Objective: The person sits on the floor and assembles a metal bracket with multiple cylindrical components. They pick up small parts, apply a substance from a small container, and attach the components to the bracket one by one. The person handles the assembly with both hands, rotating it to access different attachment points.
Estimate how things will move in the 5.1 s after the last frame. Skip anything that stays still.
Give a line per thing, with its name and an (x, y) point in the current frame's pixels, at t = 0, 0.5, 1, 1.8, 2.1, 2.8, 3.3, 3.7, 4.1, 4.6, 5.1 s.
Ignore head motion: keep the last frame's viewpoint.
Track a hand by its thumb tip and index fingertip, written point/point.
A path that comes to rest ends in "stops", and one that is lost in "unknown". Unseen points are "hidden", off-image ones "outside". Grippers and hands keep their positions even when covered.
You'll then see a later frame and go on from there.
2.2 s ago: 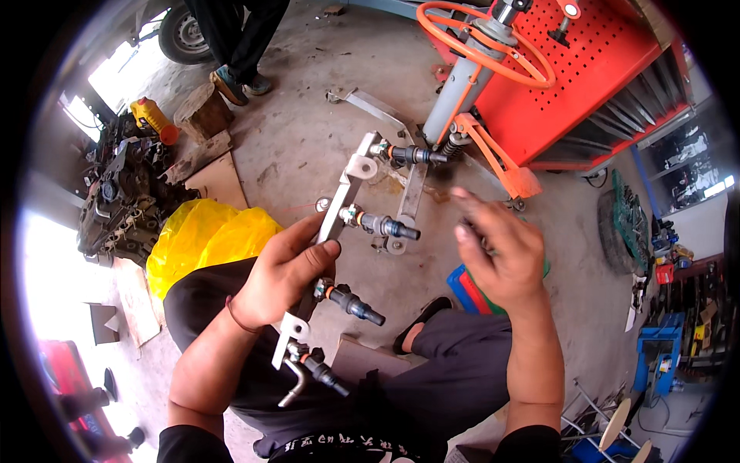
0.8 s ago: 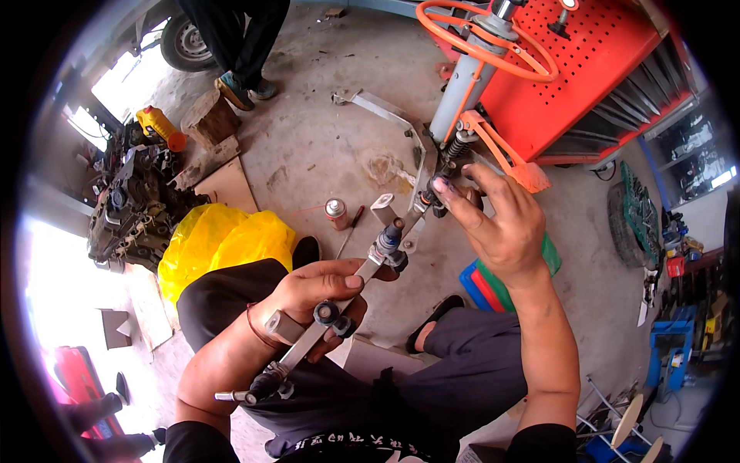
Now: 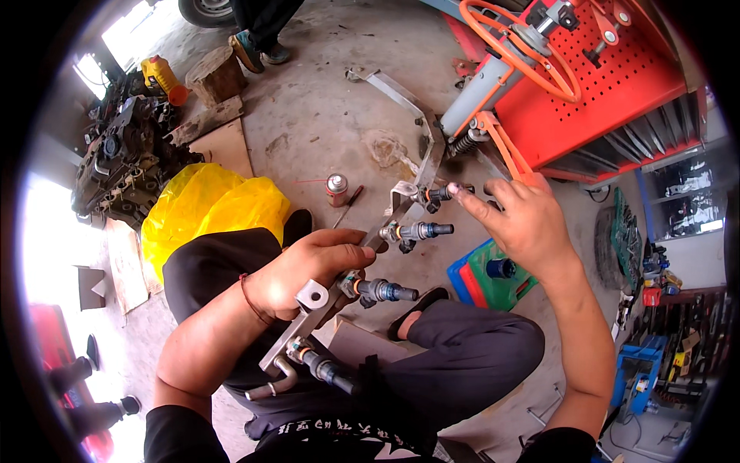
metal fuel rail with four injectors: (350, 278) (353, 274) (357, 265) (359, 270) (354, 270) (368, 282) (360, 260) (319, 235) (298, 203) (304, 175) (312, 177)
left hand: (369, 255)/(378, 253) (373, 258)/(383, 266) (377, 260)/(379, 235) (380, 266)/(380, 237) (376, 263)/(379, 243) (384, 266)/(405, 270) (378, 255)/(389, 242) (320, 208)/(356, 218) (291, 185)/(315, 195) (305, 172)/(328, 164) (333, 159)/(321, 121)
right hand: (493, 214)/(460, 196) (498, 213)/(463, 198) (512, 226)/(477, 193) (478, 230)/(479, 198) (487, 228)/(472, 204) (505, 234)/(492, 186) (550, 242)/(478, 191) (622, 263)/(582, 215) (600, 338)/(590, 314) (511, 338)/(506, 330) (598, 287)/(583, 250)

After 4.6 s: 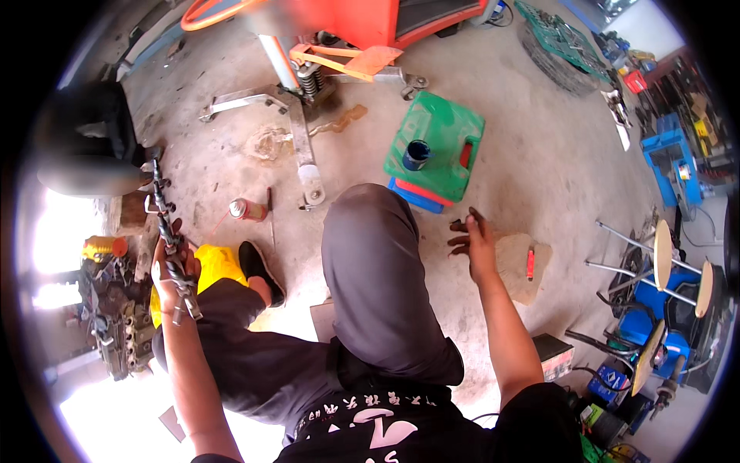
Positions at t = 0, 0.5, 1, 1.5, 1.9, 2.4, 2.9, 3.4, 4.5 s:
metal fuel rail with four injectors: (171, 241) (136, 258) (159, 248) (170, 229) (96, 240) hidden hidden hidden hidden
left hand: (168, 239)/(181, 219) (126, 245)/(122, 226) (143, 233)/(150, 228) (162, 226)/(169, 224) (92, 235)/(98, 230) unknown
right hand: (473, 218)/(471, 211) (445, 98)/(405, 78) (255, 129)/(256, 139) (267, 183)/(280, 178) (135, 72)/(165, 73) unknown

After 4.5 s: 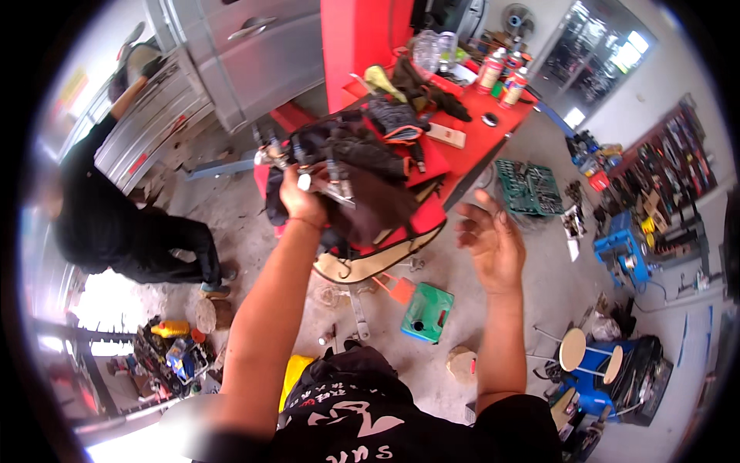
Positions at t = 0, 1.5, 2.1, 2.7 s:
metal fuel rail with four injectors: (306, 168) (289, 183) (230, 156) (180, 133)
black and brown fabric cover: (361, 189) (328, 163) (345, 181) (345, 181)
grey work glove with orange cuff: (395, 119) (395, 119) (394, 116) (277, 59)
left hand: (294, 163)/(314, 160) (279, 171)/(304, 158) (224, 143)/(246, 141) (175, 123)/(193, 123)
right hand: (503, 214)/(477, 196) (327, 187)/(331, 163) (410, 131)/(420, 119) (289, 25)/(300, 38)

